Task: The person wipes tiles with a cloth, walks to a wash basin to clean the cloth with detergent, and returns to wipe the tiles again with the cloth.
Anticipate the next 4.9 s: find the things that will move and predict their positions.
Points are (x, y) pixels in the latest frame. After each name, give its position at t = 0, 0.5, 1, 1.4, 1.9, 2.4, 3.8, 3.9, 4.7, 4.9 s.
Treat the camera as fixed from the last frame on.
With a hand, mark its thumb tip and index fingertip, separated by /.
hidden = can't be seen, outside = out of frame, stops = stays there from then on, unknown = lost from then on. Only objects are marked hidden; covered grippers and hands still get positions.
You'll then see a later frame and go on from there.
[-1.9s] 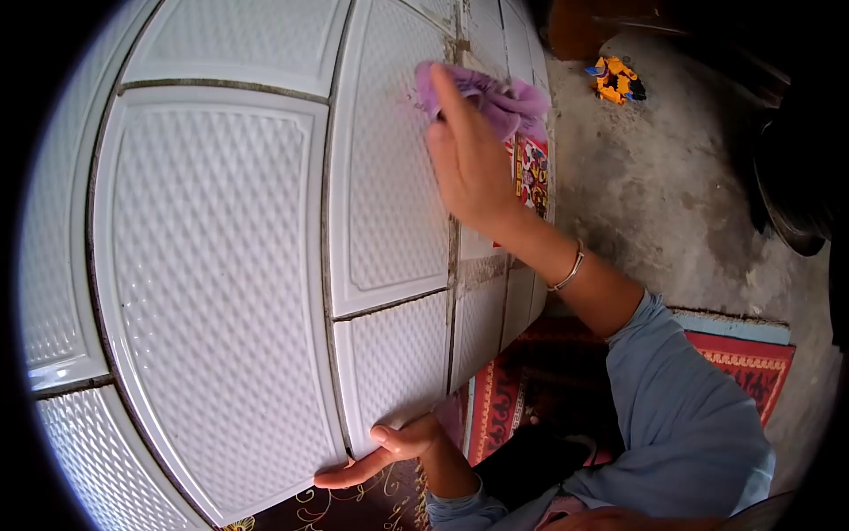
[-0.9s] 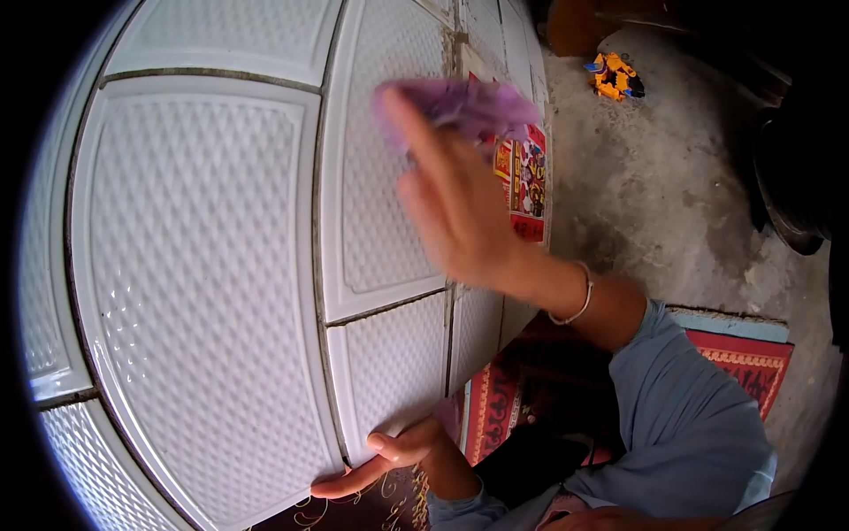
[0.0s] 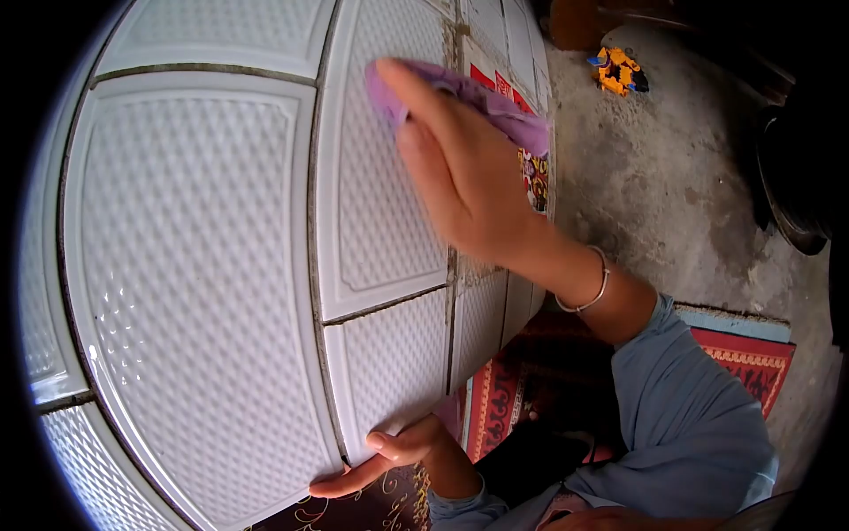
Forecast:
purple cloth: (464, 92) (465, 72) (487, 74) (459, 107) (497, 84) (493, 90) (496, 76) (496, 73) (496, 90) (473, 99)
right hand: (402, 137)/(398, 70) (409, 111)/(406, 58) (399, 79)/(404, 29) (415, 175)/(401, 115) (434, 123)/(430, 73) (434, 129)/(436, 71) (448, 93)/(453, 60) (461, 88)/(458, 60) (465, 87)/(469, 80) (447, 101)/(450, 90)

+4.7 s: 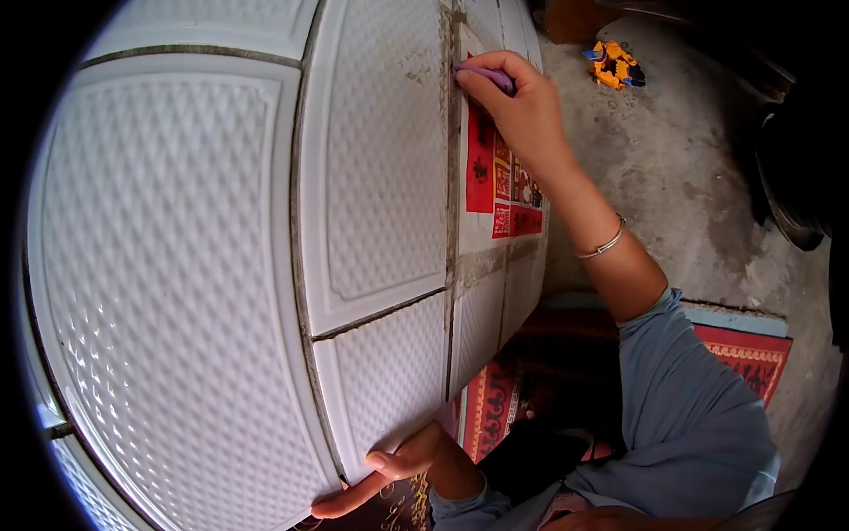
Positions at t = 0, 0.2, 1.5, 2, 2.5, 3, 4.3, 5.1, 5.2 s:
purple cloth: (496, 78) (473, 86) (462, 90) (467, 94) (466, 76) (469, 76) (463, 73) (464, 63) (465, 80)
left hand: (362, 455)/(294, 496) (363, 456)/(294, 493) (364, 453)/(296, 489) (364, 449)/(290, 505) (372, 447)/(295, 493) (362, 448)/(293, 493) (368, 450)/(294, 490) (382, 457)/(293, 495) (379, 453)/(293, 500)
right hand: (463, 75)/(467, 68) (445, 87)/(448, 77) (446, 84)/(446, 76) (450, 91)/(448, 82) (446, 71)/(444, 63) (452, 68)/(453, 65) (442, 67)/(440, 57) (449, 53)/(451, 51) (447, 73)/(451, 69)

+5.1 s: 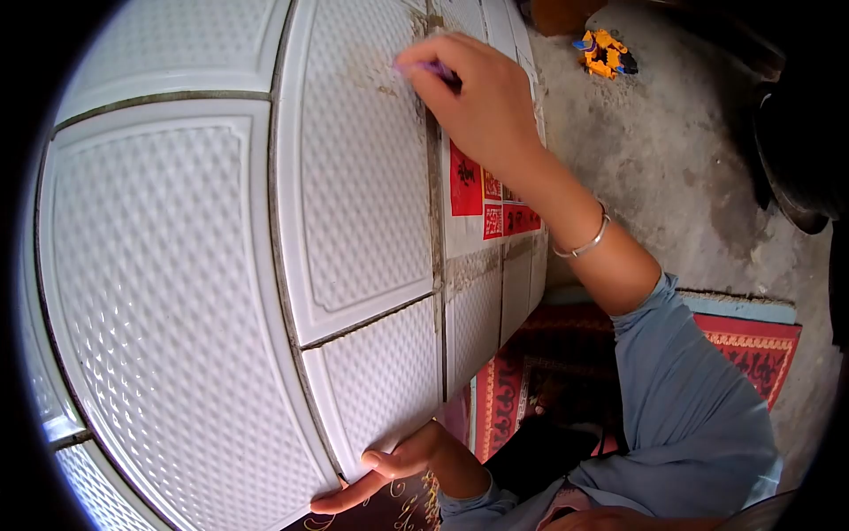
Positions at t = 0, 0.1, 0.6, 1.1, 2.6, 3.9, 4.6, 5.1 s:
purple cloth: (435, 70) (437, 88) (434, 85) (436, 86) (437, 109) (429, 99) (444, 81) (405, 83)
left hand: (375, 458)/(297, 495) (371, 455)/(296, 499) (364, 447)/(297, 501) (364, 453)/(300, 498) (362, 456)/(299, 503) (380, 415)/(327, 490) (359, 452)/(299, 499) (358, 446)/(297, 493)
right hand: (419, 62)/(422, 60) (418, 83)/(423, 79) (414, 80)/(418, 79) (415, 86)/(419, 84) (416, 108)/(421, 106) (413, 103)/(416, 99) (423, 86)/(420, 73) (421, 99)/(400, 68)

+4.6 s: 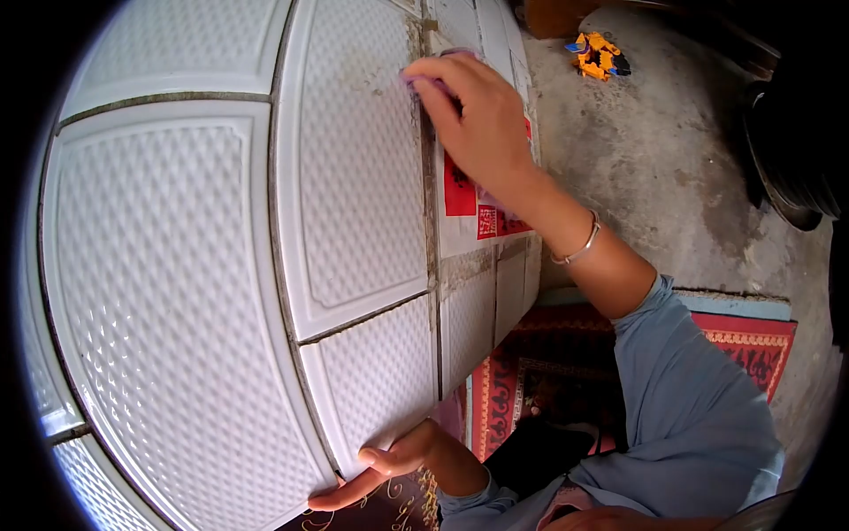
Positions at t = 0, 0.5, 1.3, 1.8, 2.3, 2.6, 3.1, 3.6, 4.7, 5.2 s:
purple cloth: (438, 84) (400, 85) (411, 84) (395, 76) (387, 112) (515, 144) (519, 142) (404, 94) (383, 92) (392, 75)
right hand: (418, 88)/(415, 76) (415, 101)/(395, 71) (430, 95)/(410, 65) (413, 89)/(397, 61) (407, 119)/(389, 96) (413, 146)/(390, 117) (410, 141)/(387, 109) (427, 100)/(401, 68) (404, 102)/(372, 73) (408, 97)/(388, 71)

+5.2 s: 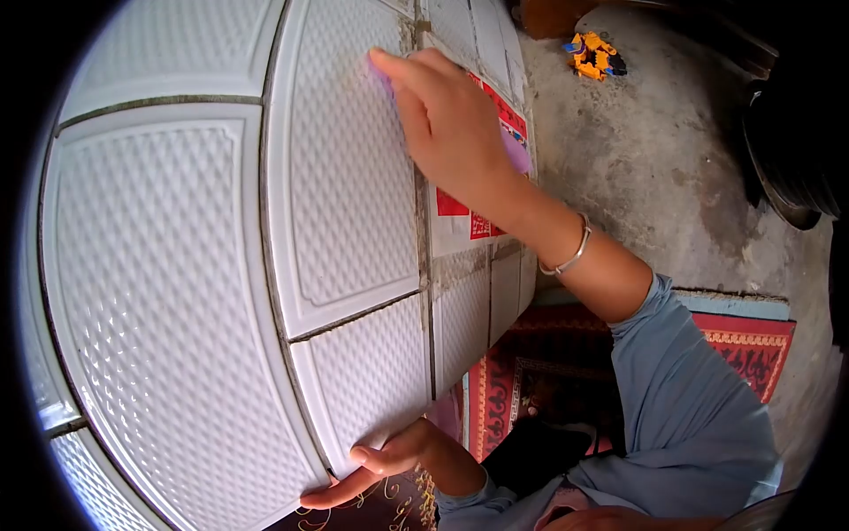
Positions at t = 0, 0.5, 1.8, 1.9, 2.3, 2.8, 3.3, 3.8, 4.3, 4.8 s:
purple cloth: (382, 77) (487, 122) (543, 329) (537, 416) (408, 494) (407, 254) (447, 111) (384, 74) (370, 78) (376, 54)
right hand: (398, 99)/(378, 73) (397, 112)/(371, 83) (488, 258)/(462, 254) (488, 379)/(468, 361) (278, 441)/(248, 404) (318, 171)/(300, 79) (380, 121)/(374, 58) (384, 83)/(395, 35) (369, 89)/(374, 72) (385, 73)/(385, 58)

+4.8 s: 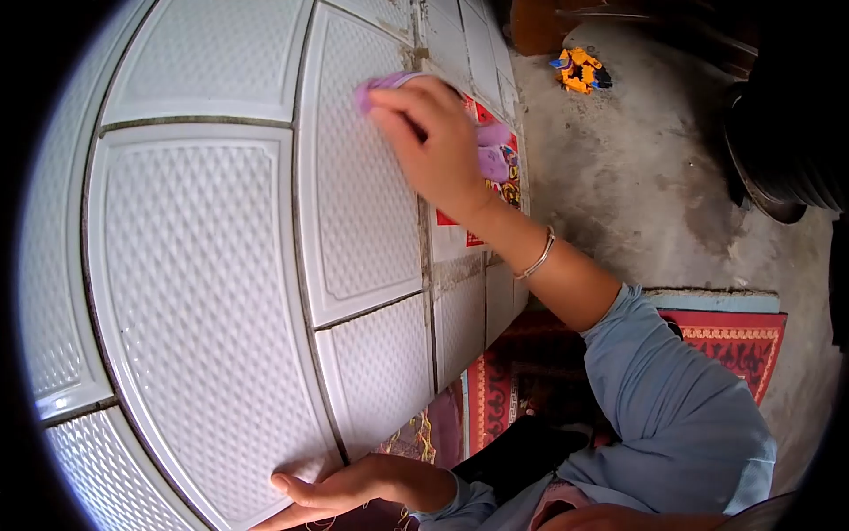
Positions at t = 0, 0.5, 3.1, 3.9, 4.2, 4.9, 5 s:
purple cloth: (387, 84) (410, 81) (366, 121) (360, 118) (363, 73) (387, 109) (365, 107)
right hand: (394, 100)/(394, 88) (409, 103)/(404, 88) (383, 130)/(368, 103) (379, 122)/(359, 93) (382, 90)/(362, 58) (389, 137)/(371, 104) (384, 119)/(365, 88)

